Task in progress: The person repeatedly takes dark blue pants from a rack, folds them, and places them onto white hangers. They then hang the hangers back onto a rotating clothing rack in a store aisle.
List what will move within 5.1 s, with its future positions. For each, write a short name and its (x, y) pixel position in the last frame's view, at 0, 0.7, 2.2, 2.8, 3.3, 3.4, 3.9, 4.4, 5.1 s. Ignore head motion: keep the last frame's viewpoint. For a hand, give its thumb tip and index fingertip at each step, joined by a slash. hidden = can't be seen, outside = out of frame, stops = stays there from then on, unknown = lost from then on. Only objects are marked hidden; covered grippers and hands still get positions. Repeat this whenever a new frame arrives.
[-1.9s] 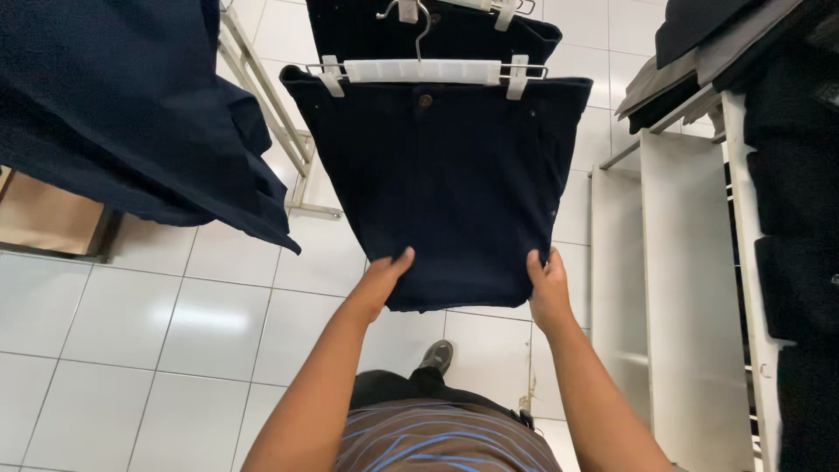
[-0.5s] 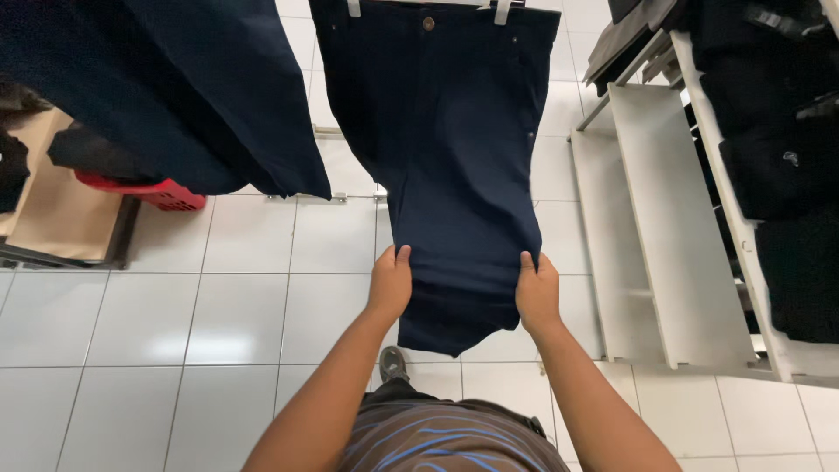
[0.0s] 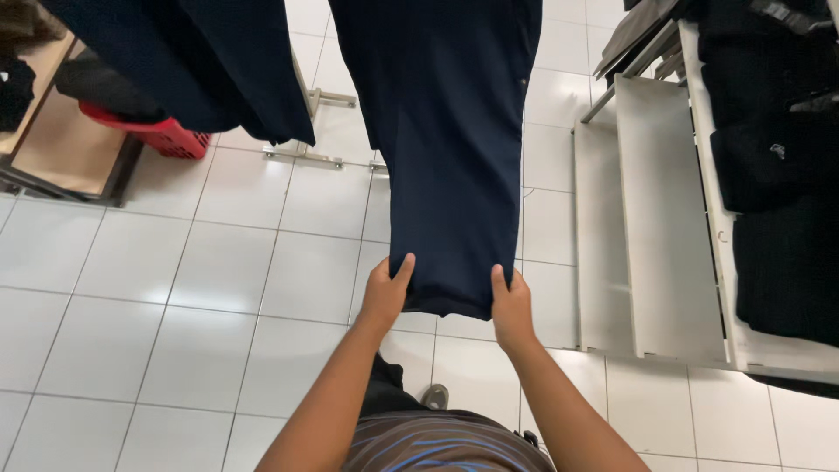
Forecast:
navy blue pants: (452, 118) (447, 150) (402, 189) (411, 190) (383, 187) (384, 184) (434, 112) (441, 66) (424, 46)
left hand: (412, 251)/(410, 249) (402, 304)/(413, 307) (359, 342)/(369, 335) (353, 336)/(363, 329) (330, 317)/(344, 340) (341, 319)/(351, 331) (413, 315)/(411, 316) unknown
right hand: (501, 262)/(491, 267) (501, 319)/(492, 307) (459, 362)/(452, 362) (451, 355)/(450, 356) (471, 344)/(457, 345) (463, 333)/(450, 337) (474, 299)/(478, 299) (494, 225)/(497, 221) (467, 66)/(467, 53)

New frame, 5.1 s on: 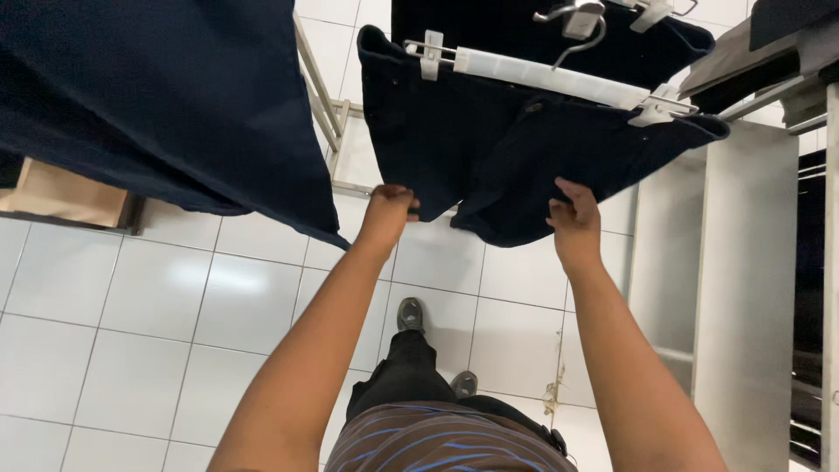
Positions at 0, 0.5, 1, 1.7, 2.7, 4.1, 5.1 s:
navy blue pants: (498, 157) (494, 150) (466, 195) (493, 185) (484, 268) (457, 404) (477, 466)
left hand: (411, 195)/(404, 191) (404, 149)/(370, 121) (410, 226)/(400, 216) (438, 297)/(434, 286) (417, 375)/(437, 384) outside outside
right hand: (558, 205)/(558, 184) (453, 209)/(448, 184) (467, 222)/(467, 210) (495, 283)/(481, 279) (574, 329)/(563, 336) outside outside

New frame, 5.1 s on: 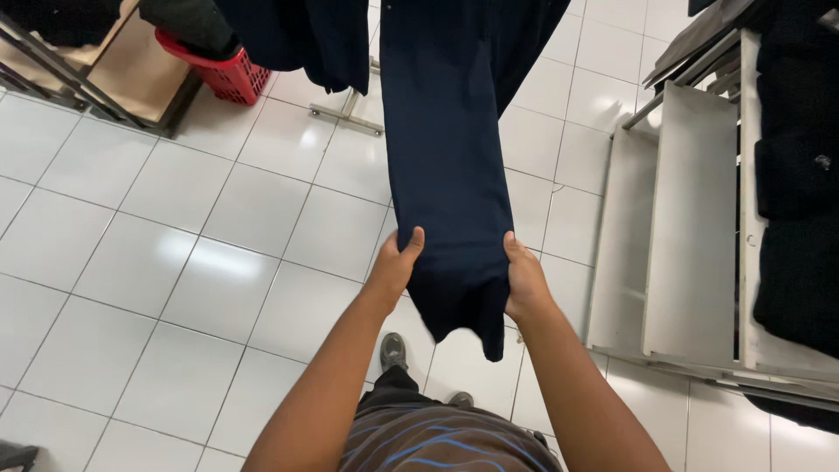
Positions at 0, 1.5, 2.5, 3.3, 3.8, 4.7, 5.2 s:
navy blue pants: (448, 125) (473, 157) (454, 86) (460, 32) (450, 18) outside outside
left hand: (428, 220)/(422, 227) (456, 299)/(459, 303) (423, 272)/(406, 264) (435, 168)/(441, 169) (410, 118)/(412, 117) outside outside
right hand: (506, 232)/(488, 234) (540, 279)/(527, 288) (498, 272)/(495, 276) (502, 179)/(488, 183) (491, 99)/(478, 109) outside outside

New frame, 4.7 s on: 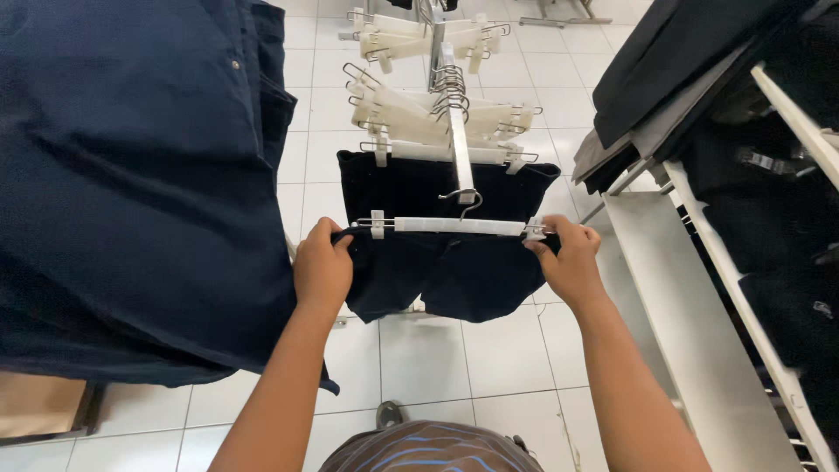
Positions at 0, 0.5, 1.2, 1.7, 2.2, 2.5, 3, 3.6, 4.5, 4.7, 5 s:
navy blue pants: (446, 273) (439, 285) (438, 288) (442, 274) (437, 252) (439, 250) (436, 247) (446, 252) (456, 241) stops
white clip hanger: (459, 227) (458, 229) (455, 235) (459, 208) (454, 168) (452, 175) (449, 161) (454, 167) stops
left hand: (348, 236)/(342, 244) (339, 234)/(338, 238) (373, 242)/(370, 221) (378, 218)/(370, 209) (375, 172)/(370, 168) (374, 179)/(371, 177) (406, 159)/(404, 141) (424, 151)/(414, 122) (467, 107)/(433, 72) (464, 115)/(430, 73) (465, 116)/(433, 66)
right hand: (524, 244)/(541, 225) (539, 243)/(543, 239) (535, 245)/(541, 230) (542, 210)/(544, 200) (533, 168)/(534, 161) (527, 179)/(530, 178) (520, 160)/(522, 143) (476, 189)/(476, 149) (503, 85)/(492, 83) (480, 95)/(468, 93) (472, 103)/(457, 109)

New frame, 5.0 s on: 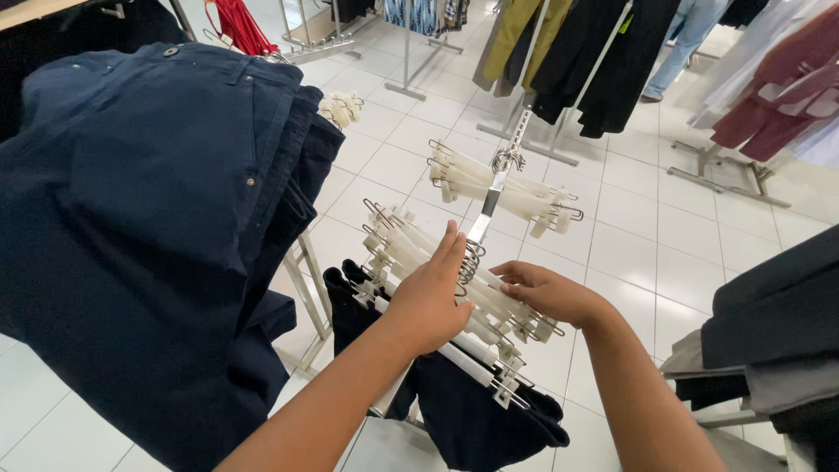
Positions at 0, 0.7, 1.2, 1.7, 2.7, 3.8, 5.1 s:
white clip hanger: (482, 275) (486, 258) (514, 273) (533, 292) outside (395, 434) (400, 403)
left hand: (468, 306)/(462, 238) (460, 305)/(462, 239) (455, 308)/(461, 241) (455, 308)/(459, 239) (329, 449)/(346, 442) (323, 377)/(341, 360) outside
right hand: (500, 285)/(491, 277) (510, 273)/(498, 266) (550, 299)/(539, 286) (589, 329)/(585, 316) outside outside/(497, 463) (330, 425)/(321, 422)

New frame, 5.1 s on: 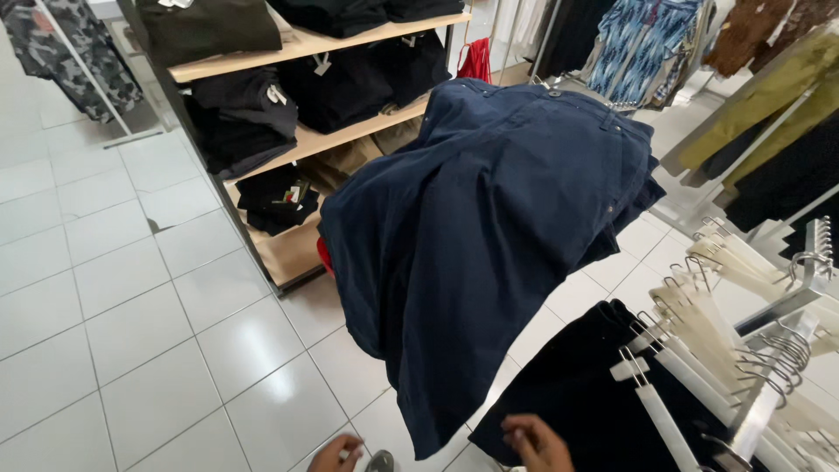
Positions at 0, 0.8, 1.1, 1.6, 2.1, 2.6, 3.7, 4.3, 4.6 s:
navy blue pants: (478, 229) (489, 214) (485, 216) (474, 211) (480, 207) (460, 210) outside outside outside
left hand: (363, 421)/(370, 418) (431, 145)/(410, 142) (418, 144)/(410, 145) (421, 98)/(413, 106) (443, 103)/(433, 98) (403, 76)/(388, 65) (417, 435)/(422, 444) outside outside
right hand: (518, 429)/(509, 423) (592, 209)/(636, 212) (595, 209)/(635, 215) (610, 194)/(635, 176) (617, 187)/(646, 160) (615, 213)/(634, 185) outside outside outside

